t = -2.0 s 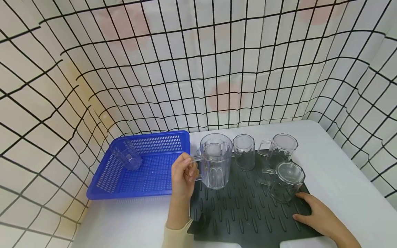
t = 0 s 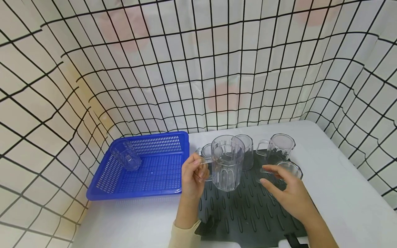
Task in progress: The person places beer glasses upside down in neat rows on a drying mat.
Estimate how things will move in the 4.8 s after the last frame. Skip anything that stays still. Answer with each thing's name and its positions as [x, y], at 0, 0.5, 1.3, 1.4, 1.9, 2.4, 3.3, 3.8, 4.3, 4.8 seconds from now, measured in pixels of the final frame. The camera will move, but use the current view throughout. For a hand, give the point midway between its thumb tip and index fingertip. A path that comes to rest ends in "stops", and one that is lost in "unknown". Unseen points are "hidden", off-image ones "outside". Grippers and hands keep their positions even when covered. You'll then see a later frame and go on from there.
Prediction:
clear beer mug with handle: [228, 164] [231, 165] [232, 164] [232, 164] [234, 164] [238, 179] [245, 191] stops
left hand: [202, 164] [206, 166] [209, 167] [209, 167] [211, 172] [214, 183] [223, 189] [220, 168] [221, 167] [224, 170]
right hand: [264, 173] [249, 179] [240, 183] [240, 183] [242, 176] [244, 169] [240, 175] [244, 170] [249, 168] [250, 170]

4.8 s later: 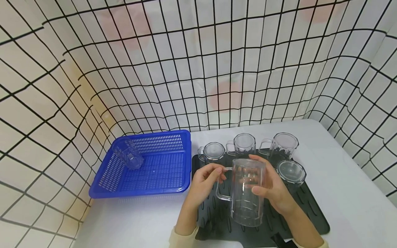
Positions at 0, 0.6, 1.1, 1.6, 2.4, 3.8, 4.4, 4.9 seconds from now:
clear beer mug with handle: [247, 192] [247, 191] [248, 189] [249, 187] [250, 183] stops
left hand: [226, 170] [228, 175] [230, 176] [232, 176] [236, 171] [238, 167] [235, 162] [219, 164]
right hand: [253, 169] [253, 179] [255, 180] [255, 181] [255, 178] [255, 173] [260, 174] [274, 174]

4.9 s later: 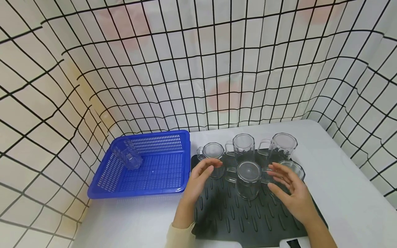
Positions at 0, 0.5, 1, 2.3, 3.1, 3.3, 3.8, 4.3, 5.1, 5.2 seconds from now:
clear beer mug with handle: [128, 155] [128, 155] [128, 155] [128, 155] [132, 158] [135, 160] [136, 161] [139, 157] [160, 155] [162, 155]
left hand: [219, 164] [186, 163] [158, 160] [130, 159] [136, 159] [133, 158] [124, 162] [122, 163] [140, 162] [142, 162]
right hand: [273, 174] [297, 179] [311, 183] [294, 202] stops

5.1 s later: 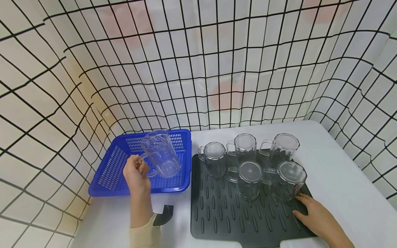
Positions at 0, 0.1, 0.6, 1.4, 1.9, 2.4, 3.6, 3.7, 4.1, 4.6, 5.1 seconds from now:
clear beer mug with handle: [161, 154] [163, 154] [180, 160] [201, 166] [208, 169] [210, 170] [214, 171] [214, 171] [217, 174] [218, 176] [221, 179]
left hand: [141, 161] [143, 161] [159, 164] [180, 168] [187, 170] [189, 171] [191, 171] [191, 172] [192, 173] [194, 174] [196, 176]
right hand: [296, 203] [295, 203] [296, 203] [296, 203] [295, 203] [308, 189] [282, 170] [277, 172] [252, 186] [236, 188] [230, 188]

